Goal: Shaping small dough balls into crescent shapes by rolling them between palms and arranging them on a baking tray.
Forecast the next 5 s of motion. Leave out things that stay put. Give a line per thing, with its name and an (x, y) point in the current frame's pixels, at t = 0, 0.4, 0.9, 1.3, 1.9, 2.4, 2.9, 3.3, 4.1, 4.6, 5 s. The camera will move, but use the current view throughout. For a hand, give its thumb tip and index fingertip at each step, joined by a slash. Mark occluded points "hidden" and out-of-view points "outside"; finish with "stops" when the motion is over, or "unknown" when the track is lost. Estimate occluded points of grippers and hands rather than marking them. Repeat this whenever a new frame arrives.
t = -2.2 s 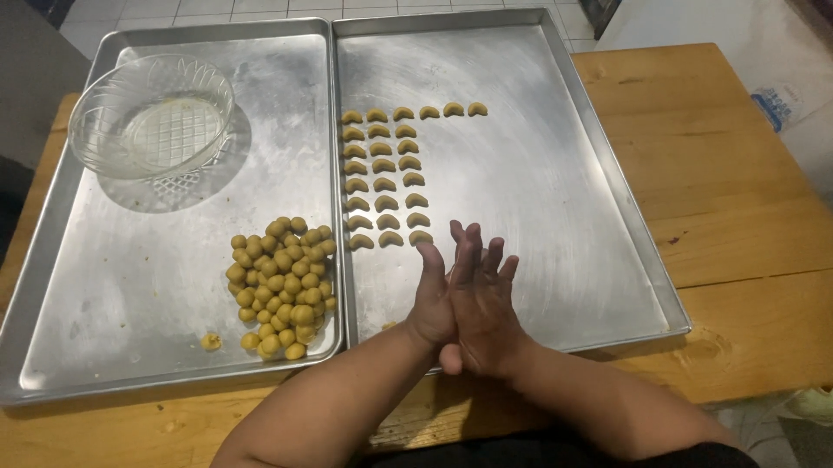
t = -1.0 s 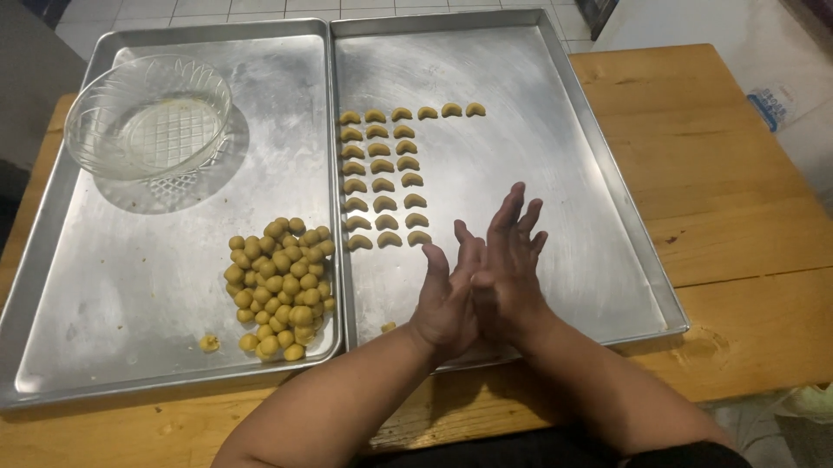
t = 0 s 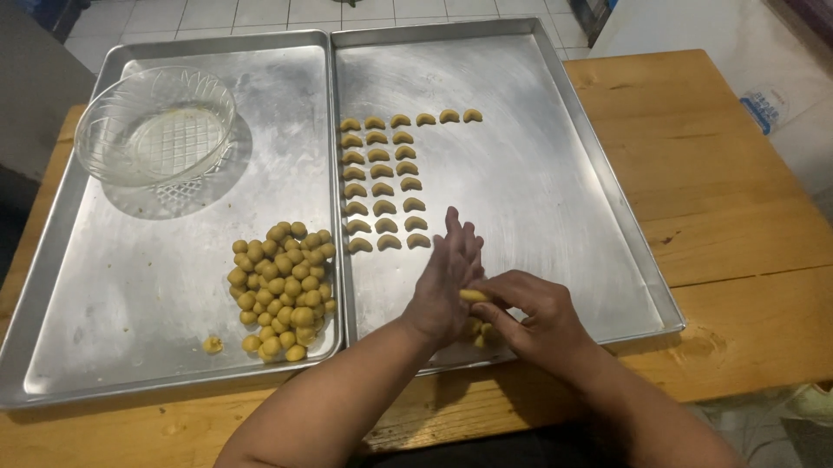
yellow dough piece: (472, 296) (511, 315) (504, 218) (506, 132) (491, 111) stops
left hand: (428, 231)/(463, 206) (478, 248)/(472, 229) (452, 231)/(455, 219) (459, 240)/(460, 219) (464, 246)/(466, 221) (460, 242)/(465, 222) (453, 233)/(456, 214) (442, 225)/(448, 213) (405, 225)/(478, 236) (398, 222)/(490, 212) (408, 233)/(475, 243)
right hand: (472, 307)/(466, 283) (481, 302)/(475, 299) (506, 217)/(509, 207) (505, 135)/(506, 137) (490, 115)/(492, 115) (504, 123)/(508, 110) (470, 276)/(470, 270) (458, 299)/(453, 292) (434, 348)/(434, 240) (443, 305)/(473, 226) (448, 335)/(469, 237)

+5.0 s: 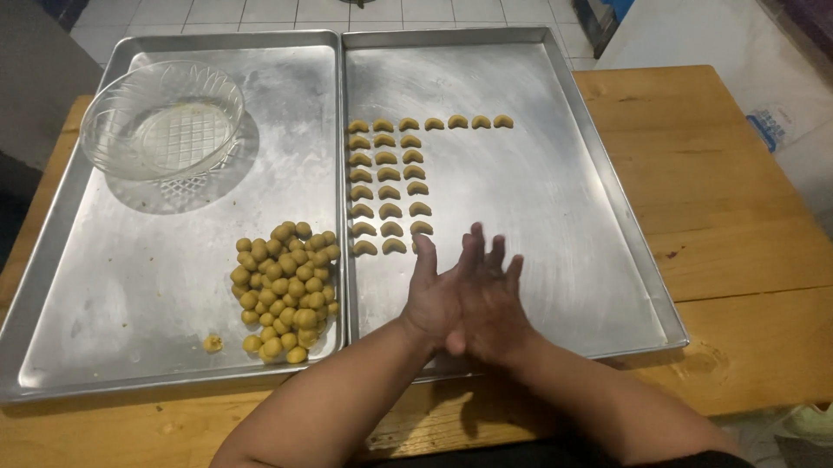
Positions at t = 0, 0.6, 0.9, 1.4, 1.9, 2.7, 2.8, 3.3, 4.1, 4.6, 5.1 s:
yellow dough piece: hidden hidden hidden hidden (472, 305) hidden hidden hidden (452, 279) hidden hidden
left hand: (413, 237)/(480, 249) (421, 251)/(513, 246) (412, 324)/(473, 229) (440, 239)/(524, 244) (406, 243)/(487, 238) (430, 233)/(484, 241) (433, 234)/(484, 244) (452, 228)/(460, 218) (383, 216)/(477, 215) (416, 227)/(513, 234) (428, 390)/(453, 244)
right hand: (451, 341)/(474, 242) (454, 292)/(504, 215) (472, 307)/(503, 208) (473, 299)/(511, 205) (512, 288)/(503, 203) (460, 305)/(450, 290) (459, 303)/(449, 291) (466, 276)/(459, 266) (473, 289)/(471, 258) (459, 318)/(493, 210) (452, 361)/(478, 235)

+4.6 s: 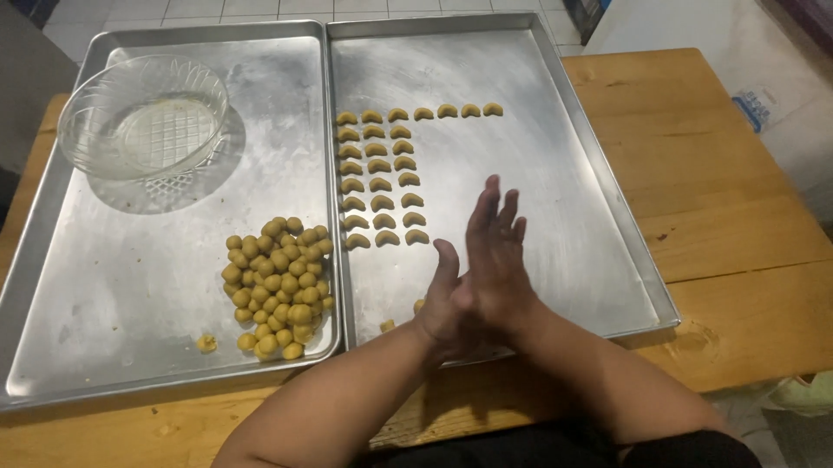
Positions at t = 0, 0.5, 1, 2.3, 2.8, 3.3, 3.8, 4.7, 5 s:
yellow dough piece: hidden hidden hidden hidden hidden (467, 296) (471, 294) (479, 290) (480, 282)
left hand: (411, 215)/(508, 220) (428, 377)/(449, 231) (400, 227)/(478, 234) (399, 234)/(485, 241) (401, 238)/(492, 231) (404, 238)/(498, 213) (408, 240)/(507, 193) (423, 235)/(463, 212) (442, 241)/(469, 216)
right hand: (457, 306)/(488, 196) (451, 349)/(473, 222) (431, 394)/(443, 250) (442, 393)/(455, 241) (443, 371)/(465, 232) (463, 332)/(485, 215) (454, 299)/(500, 204) (476, 299)/(471, 281) (477, 285)/(476, 272)

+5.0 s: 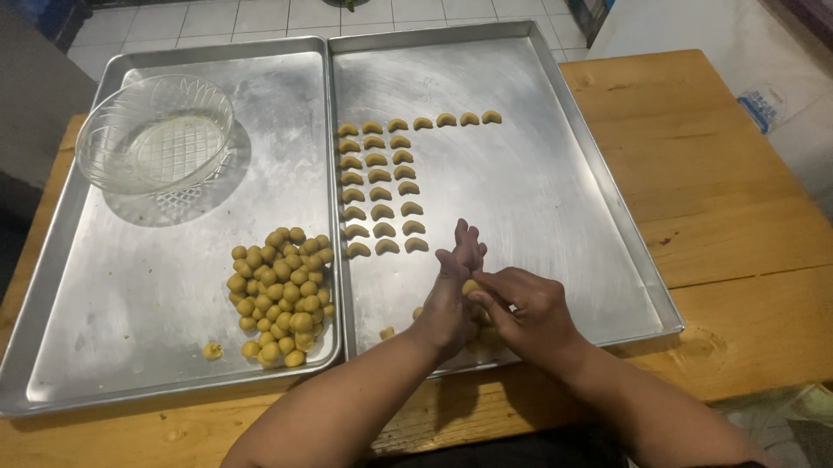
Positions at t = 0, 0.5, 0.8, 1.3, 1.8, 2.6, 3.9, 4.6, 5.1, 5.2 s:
yellow dough piece: (471, 287) (466, 219) (443, 145) (423, 136) stops
left hand: (434, 247)/(465, 222) (434, 226)/(445, 219) (446, 238)/(452, 228) (454, 244)/(463, 238) (445, 239)/(455, 231) (449, 232)/(457, 223) (413, 238)/(473, 243) (432, 250)/(504, 214) (426, 265)/(498, 217) (426, 265)/(496, 215)
right hand: (472, 290)/(471, 278) (466, 225)/(470, 213) (443, 151)/(448, 145) (423, 143)/(424, 133) (454, 161)/(457, 152) (482, 302)/(470, 295) (431, 378)/(445, 255) (459, 327)/(484, 216) (449, 393)/(461, 251) (456, 355)/(473, 234)

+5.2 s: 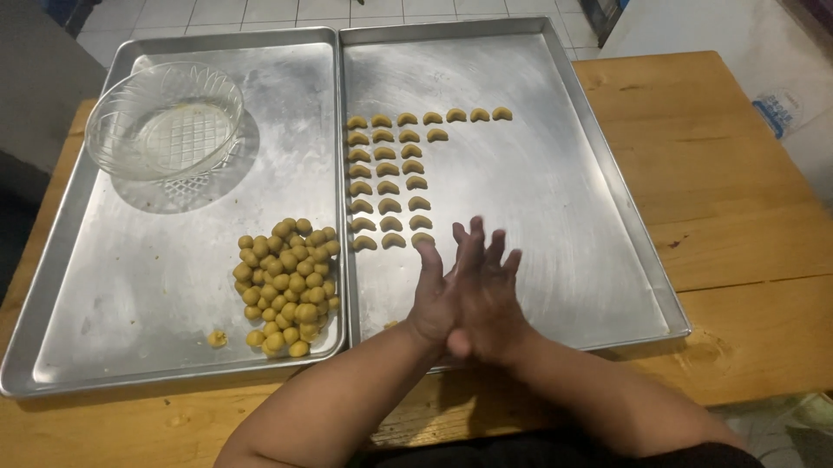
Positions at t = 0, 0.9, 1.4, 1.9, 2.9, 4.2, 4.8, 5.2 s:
yellow dough piece: hidden hidden hidden hidden (477, 296) (464, 130) stops
left hand: (431, 260)/(502, 212) (438, 285)/(500, 212) (444, 299)/(499, 212) (443, 312)/(495, 209) (438, 230)/(466, 204) (461, 240)/(467, 231) (464, 240)/(472, 232) (464, 241)/(475, 233)
right hand: (458, 351)/(479, 231) (445, 256)/(505, 201) (488, 278)/(519, 193) (476, 286)/(515, 197) (477, 305)/(475, 281) (463, 132)/(462, 133) (455, 136)/(463, 130) (437, 136)/(441, 136)

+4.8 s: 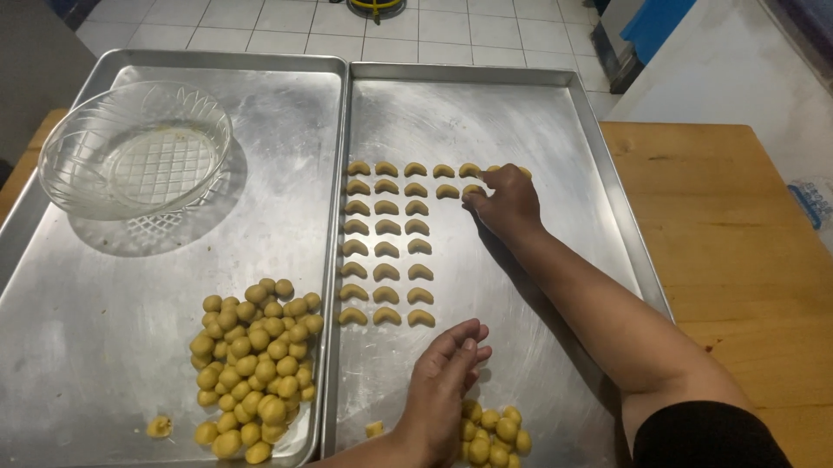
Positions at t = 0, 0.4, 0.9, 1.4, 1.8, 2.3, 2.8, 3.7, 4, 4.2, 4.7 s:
yellow dough piece: hidden hidden hidden hidden hidden (504, 416) (472, 406) (419, 330) (421, 339) (450, 362) hidden
left hand: (471, 341)/(480, 324) (471, 341)/(483, 325) (472, 342)/(485, 327) (469, 344)/(482, 327) (463, 334)/(469, 311) (486, 344)/(496, 322) (467, 333)/(508, 331) (424, 279)/(443, 265) (376, 264)/(463, 278) (392, 283)/(483, 296) (406, 320)/(531, 331)
right hand: (467, 197)/(476, 191) (447, 193)/(451, 192) (494, 197)/(502, 203) (482, 200)/(493, 218) (496, 274)/(494, 265) (506, 428)/(502, 410) (474, 420)/(471, 390) (409, 445)/(389, 437) outside/(381, 454) (483, 391)/(457, 378) (471, 423)/(504, 291)

